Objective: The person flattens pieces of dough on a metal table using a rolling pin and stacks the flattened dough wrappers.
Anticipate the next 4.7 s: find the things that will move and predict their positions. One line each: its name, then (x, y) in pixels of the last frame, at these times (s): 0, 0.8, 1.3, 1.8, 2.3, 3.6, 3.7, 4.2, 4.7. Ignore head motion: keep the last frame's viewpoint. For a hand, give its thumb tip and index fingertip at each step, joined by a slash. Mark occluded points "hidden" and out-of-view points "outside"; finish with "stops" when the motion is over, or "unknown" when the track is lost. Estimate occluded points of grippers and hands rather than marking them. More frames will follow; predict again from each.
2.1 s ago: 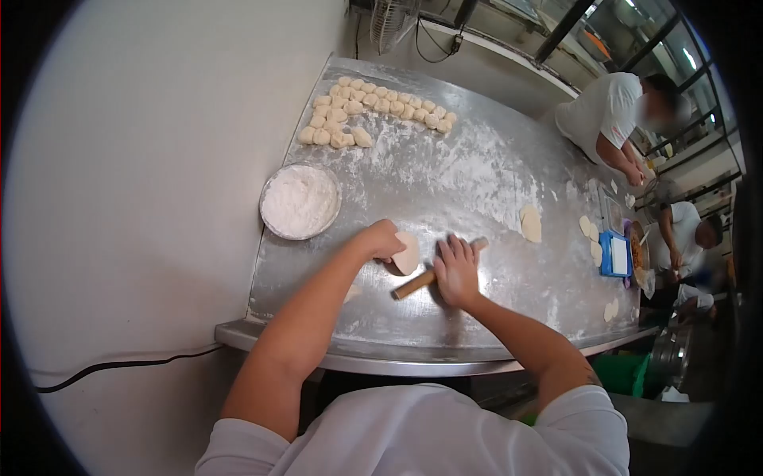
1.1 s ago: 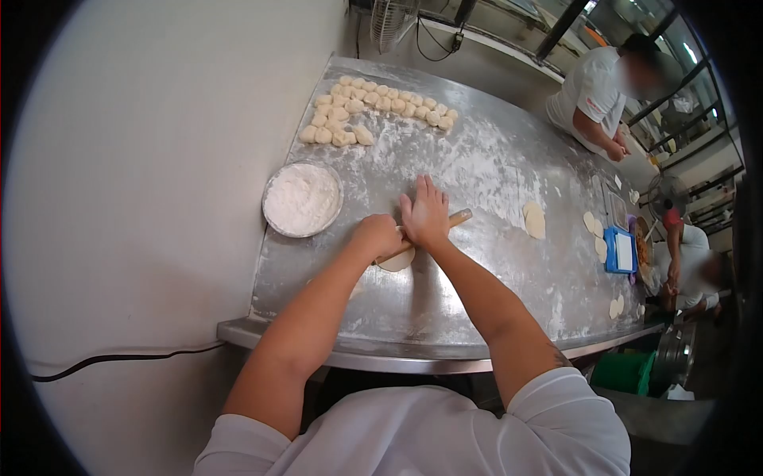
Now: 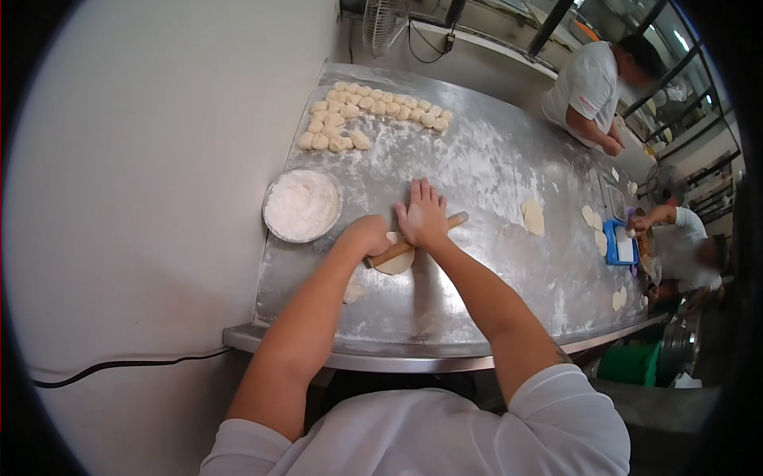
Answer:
wooden rolling pin: (417, 239) (449, 308) (471, 290) (472, 275) (447, 280) (482, 260) (473, 262) (440, 246) (448, 264)
round dough wrapper: (392, 253) (463, 262) (535, 228) stops
piece of dough: hidden hidden hidden (359, 291) (384, 266) (404, 260) (406, 258) (406, 266) (412, 266)
left hand: (387, 249)/(377, 243) (471, 259)/(470, 249) (529, 210)/(523, 200) (353, 306)/(361, 275) (376, 284)/(383, 253) (411, 264)/(400, 250) (414, 259)/(404, 245) (415, 250)/(406, 250) (411, 261)/(400, 263)
right hand: (400, 209)/(416, 185) (454, 320)/(450, 316) (473, 299)/(464, 297) (474, 284)/(476, 275) (450, 287)/(447, 278) (487, 262)/(481, 256) (477, 266)/(471, 258) (416, 228)/(425, 201) (437, 260)/(441, 235)

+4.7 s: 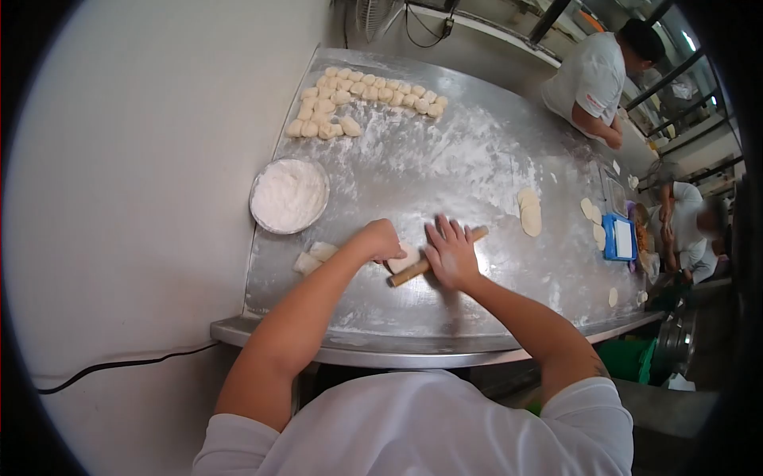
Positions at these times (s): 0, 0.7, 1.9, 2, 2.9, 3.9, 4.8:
wooden rolling pin: (439, 256) (425, 241) (417, 248) (408, 230) (423, 266) (425, 268) (408, 301)
piece of dough: (402, 257) (391, 247) (379, 250) (376, 246) (379, 244) (380, 254) (403, 243)
left hand: (400, 252)/(390, 254) (393, 243)/(380, 241) (379, 244)/(363, 249) (377, 235)/(359, 232) (385, 246)/(377, 239) (372, 253)/(364, 254) (406, 237)/(406, 236)
right hand: (428, 251)/(432, 226) (406, 218)/(417, 191) (397, 228)/(409, 199) (381, 188)/(401, 164) (420, 265)/(431, 237) (419, 262)/(426, 234) (423, 316)/(418, 306)

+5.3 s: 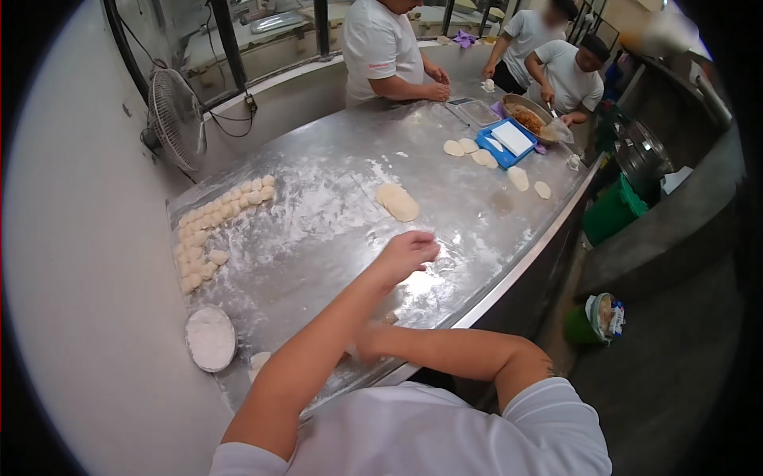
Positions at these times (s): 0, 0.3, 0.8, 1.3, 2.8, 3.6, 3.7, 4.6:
wooden rolling pin: (364, 339) (340, 329) (324, 299) (342, 306) (338, 272) (343, 301) (341, 307) (321, 300)
piece of dough: (260, 359) (262, 357) (267, 354) (304, 325) (300, 310) (303, 326) stops
piece of dough: (254, 374) (263, 370) (279, 363) (295, 356) hidden (283, 370) stops
left hand: (436, 246)/(433, 238) (286, 318)/(284, 314) (274, 369)/(256, 350) (298, 358)/(280, 344) (301, 296)/(297, 308) (304, 325)/(297, 321) (305, 324)/(298, 322) (301, 321)/(295, 330)
right hand: (360, 354)/(348, 346) (354, 335)/(350, 330) (338, 302)/(340, 293) (352, 308)/(348, 298) (345, 277)/(349, 269) (347, 303)/(336, 295) (339, 317)/(326, 300) (300, 294)/(294, 271)

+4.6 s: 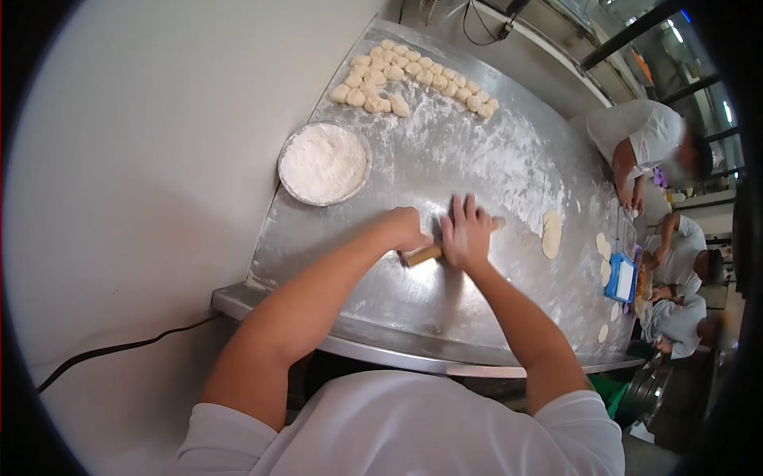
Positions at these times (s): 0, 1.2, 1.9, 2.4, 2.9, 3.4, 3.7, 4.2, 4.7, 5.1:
wooden rolling pin: (454, 242) (452, 241) (437, 223) (441, 244) (442, 259) (439, 262) (434, 293) (427, 313) (455, 283) (484, 252)
piece of dough: (416, 246) (415, 238) (408, 239) (403, 243) (400, 237) (391, 227) (385, 222) (567, 290) (606, 273) (606, 273)
piece of dough: (362, 263) (362, 263) (362, 263) (362, 263) (362, 263) (362, 263) (362, 263) (363, 263) (364, 263) (400, 249)
left hand: (426, 241)/(407, 239) (411, 236)/(396, 232) (410, 221)/(391, 223) (394, 239)/(378, 238) (391, 235)/(375, 233) (393, 231)/(380, 219) (406, 235)/(399, 225) (574, 296)/(565, 292) (354, 277)/(362, 244) (412, 237)/(394, 224)
right hand: (446, 219)/(459, 196) (439, 223)/(450, 199) (420, 187)/(440, 164) (424, 229)/(434, 204) (431, 268)/(435, 242) (426, 279)/(434, 253) (429, 302)/(424, 293) (419, 329)/(408, 315) (448, 294)/(443, 284) (479, 262)/(483, 255)

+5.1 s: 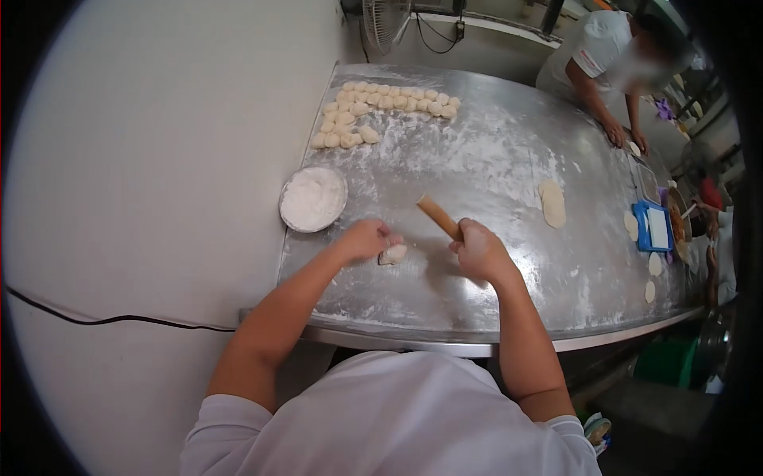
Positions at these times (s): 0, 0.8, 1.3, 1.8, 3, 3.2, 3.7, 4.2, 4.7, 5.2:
wooden rolling pin: (459, 234) (482, 233) (455, 256) (442, 233) (438, 237) (441, 249) (442, 261) (432, 256) (437, 306) (468, 274)
piece of dough: (392, 253) (404, 251) (414, 258) (411, 245) (410, 245) (411, 254) (409, 254) (401, 252) (431, 270) (554, 213)
left hand: (399, 241)/(385, 234) (416, 210)/(402, 203) (416, 261)/(412, 250) (409, 229)/(400, 230) (407, 229)/(399, 229) (400, 250)/(390, 253) (391, 248)/(386, 253) (385, 247)/(373, 239) (444, 271)/(442, 265) (485, 234)/(482, 232)
right hand: (455, 245)/(460, 238) (478, 246)/(483, 237) (442, 265)/(442, 241) (420, 212)/(428, 189) (424, 223)/(432, 198) (431, 242)/(433, 219) (438, 261)/(439, 236) (424, 254)/(430, 231) (440, 313)/(435, 310) (467, 283)/(464, 273)

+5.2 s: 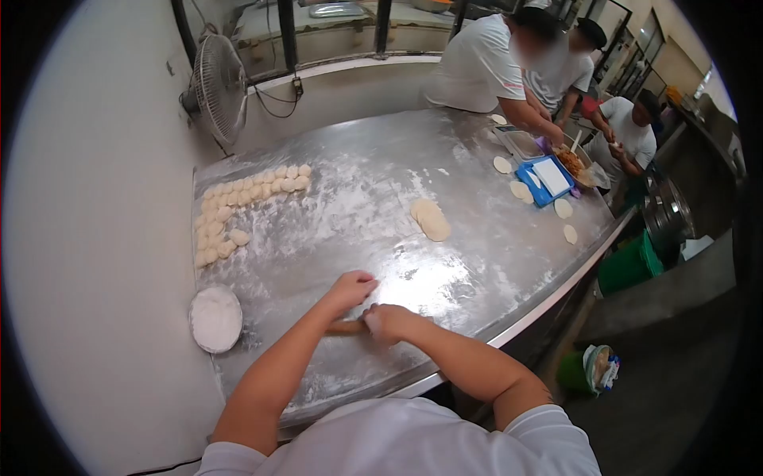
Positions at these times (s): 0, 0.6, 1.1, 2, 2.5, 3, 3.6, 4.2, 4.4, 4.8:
wooden rolling pin: (376, 326) (365, 316) (371, 279) (364, 294) (366, 292) (364, 287) (369, 264) (362, 277) stops
handful of dough balls: (297, 178) (297, 178) (297, 178) (296, 174) (307, 184) (312, 182) (279, 332) (289, 338) (288, 334) (285, 330)
left hand: (375, 283)/(373, 281) (339, 339)/(327, 332) (333, 271)/(326, 266) (311, 177)/(290, 165) (315, 189)/(305, 175) (324, 184)/(317, 176) (291, 349)/(287, 335) (300, 338)/(288, 323) (303, 339)/(295, 322) (301, 310)/(296, 300)
right hand: (378, 334)/(373, 326) (366, 322)/(369, 313) (367, 288)/(375, 279) (353, 301)/(363, 293) (351, 300)/(360, 289) (358, 294)/(364, 283) (369, 280)/(379, 270) (363, 293)/(372, 282) (362, 293)/(372, 283) (359, 298)/(369, 287)

